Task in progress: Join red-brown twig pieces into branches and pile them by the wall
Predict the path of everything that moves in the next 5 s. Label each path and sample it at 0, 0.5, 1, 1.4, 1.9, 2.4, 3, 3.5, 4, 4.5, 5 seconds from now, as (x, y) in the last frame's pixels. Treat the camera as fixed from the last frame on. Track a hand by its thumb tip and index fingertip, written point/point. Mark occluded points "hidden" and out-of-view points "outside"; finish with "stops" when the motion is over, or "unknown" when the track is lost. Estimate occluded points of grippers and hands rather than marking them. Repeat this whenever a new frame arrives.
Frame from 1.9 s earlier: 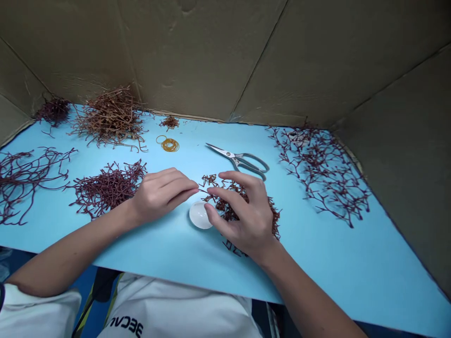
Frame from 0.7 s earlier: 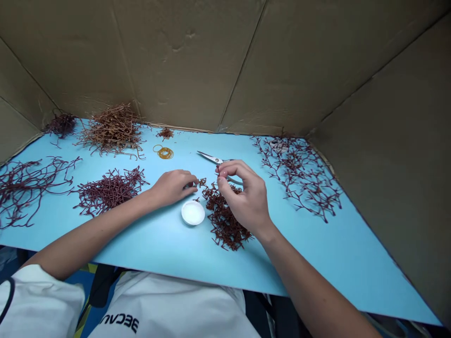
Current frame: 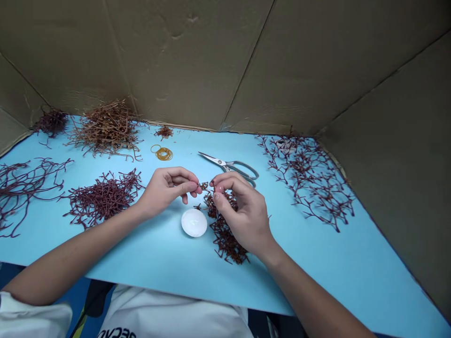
thin red-brown twig: (212, 187) (207, 199) (207, 200) (204, 203) (204, 202) hidden hidden hidden hidden hidden hidden
tiny brown twig piece: (199, 188) (205, 192) (206, 195) (205, 197) (204, 198) hidden hidden hidden hidden hidden hidden
left hand: (201, 185)/(198, 184) (206, 194)/(204, 192) (207, 198)/(206, 195) (204, 199)/(206, 196) (206, 203)/(205, 198) (214, 193)/(210, 183) (331, 162)/(305, 173) (326, 154)/(314, 158) (279, 136)/(256, 155) (161, 177)/(146, 186) (154, 167)/(147, 180)
right hand: (215, 190)/(216, 196) (211, 198)/(213, 203) (210, 200)/(212, 204) (208, 199)/(210, 205) (205, 202)/(207, 207) (250, 190)/(250, 195) (336, 177)/(335, 184) (317, 154)/(313, 160) (268, 143)/(264, 151) (242, 186)/(255, 201) (251, 183)/(242, 181)

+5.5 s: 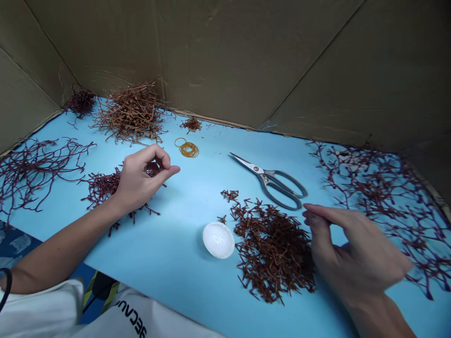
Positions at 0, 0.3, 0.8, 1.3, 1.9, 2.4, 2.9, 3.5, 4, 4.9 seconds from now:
left hand: (180, 167)/(165, 170) (177, 160)/(161, 172) (164, 138)/(168, 163) (180, 162)/(176, 165) (183, 178)/(175, 167) (184, 174)/(175, 171) (176, 172)/(178, 184) (178, 172)/(182, 168) (163, 182)/(164, 187) (172, 165)/(170, 164)
right hand: (308, 211)/(294, 208) (307, 213)/(294, 208) (306, 209)/(298, 206) (298, 212)/(293, 211) (302, 214)/(302, 215) (310, 214)/(299, 212) (334, 228)/(307, 220) (326, 221)/(317, 221) (303, 215)/(297, 218) (310, 219)/(302, 222)

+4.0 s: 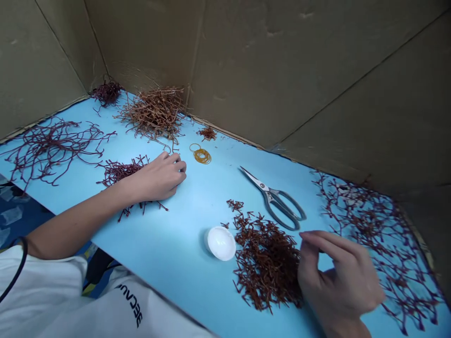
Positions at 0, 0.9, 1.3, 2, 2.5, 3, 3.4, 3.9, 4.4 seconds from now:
forked red-brown twig: hidden (192, 177) (243, 224) (237, 222) (225, 224) (213, 225) (210, 225) (213, 226) (220, 235)
left hand: (176, 181)/(176, 185) (196, 166)/(193, 165) (239, 219)/(239, 222) (237, 234)/(251, 218) (202, 213)/(211, 211) (202, 213)/(213, 210) (203, 213)/(209, 211) (202, 216)/(206, 213) (203, 229)/(214, 227)
right hand: (303, 233)/(299, 235) (311, 238)/(305, 238) (267, 235)/(267, 223) (249, 230)/(243, 227) (243, 241)/(238, 242) (229, 239)/(225, 240) (222, 237)/(218, 237) (231, 238)/(227, 237) (240, 246)/(231, 244)

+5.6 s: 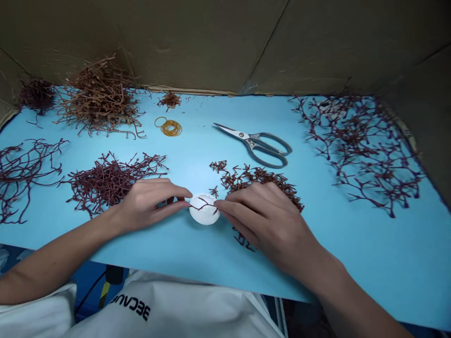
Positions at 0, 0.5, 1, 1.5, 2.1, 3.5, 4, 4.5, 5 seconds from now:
forked red-brown twig: (203, 205) (204, 205) (203, 206) (201, 205) (194, 205) stops
left hand: (190, 204)/(191, 198) (192, 205)/(194, 201) (190, 205)/(196, 198) (191, 200)/(191, 191) (182, 192)/(186, 185) (185, 194)/(186, 183) (187, 196)/(188, 183) (187, 197)/(189, 186) (188, 196)/(189, 186)
right hand: (229, 208)/(218, 204) (231, 204)/(217, 201) (224, 206)/(216, 203) (224, 207)/(218, 207) (211, 210)/(208, 211) (206, 209)/(205, 211) (212, 208)/(209, 211) (207, 207)/(207, 212) (208, 207)/(206, 211)

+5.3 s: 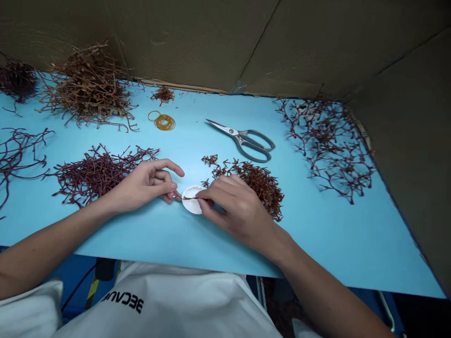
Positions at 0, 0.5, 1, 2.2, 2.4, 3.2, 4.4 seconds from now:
forked red-brown twig: (187, 198) (188, 197) (215, 173) (280, 114) (264, 117) (234, 132) (238, 144)
small brown twig sprig: (205, 183) (205, 183) (205, 183) (205, 183) (205, 183) (204, 167) (207, 165)
left hand: (181, 187)/(182, 178) (181, 186)/(182, 178) (179, 172)/(181, 169) (202, 174)/(205, 177) (198, 166)/(204, 169) (194, 162)/(202, 162) (209, 156)/(196, 161)
right hand: (201, 195)/(199, 201) (202, 196)/(200, 201) (235, 176)/(233, 183) (289, 141)/(278, 147) (274, 145)/(267, 150) (245, 154)/(242, 161) (241, 159)/(240, 171)

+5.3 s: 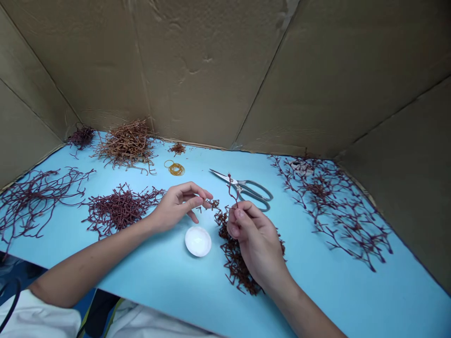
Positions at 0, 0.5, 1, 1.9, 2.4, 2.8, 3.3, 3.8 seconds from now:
forked red-brown twig: (233, 190) (230, 191) (223, 199) (215, 203) (212, 204) (211, 206) (210, 209) (208, 211)
small brown twig sprig: (207, 201) (205, 203) (216, 215) (217, 217) (217, 218) stops
left hand: (208, 198)/(204, 199) (206, 199)/(202, 198) (215, 218)/(211, 210) (218, 218)/(211, 214) (218, 221)/(213, 217) (220, 224)/(212, 218) (220, 224)/(210, 218) (218, 226)/(208, 218)
right hand: (233, 205)/(234, 214) (233, 207)/(233, 213) (229, 213)/(229, 218) (224, 219)/(226, 223) (222, 220)/(224, 225) (222, 222)/(224, 226) (219, 223)/(220, 227) (217, 225)/(218, 227)

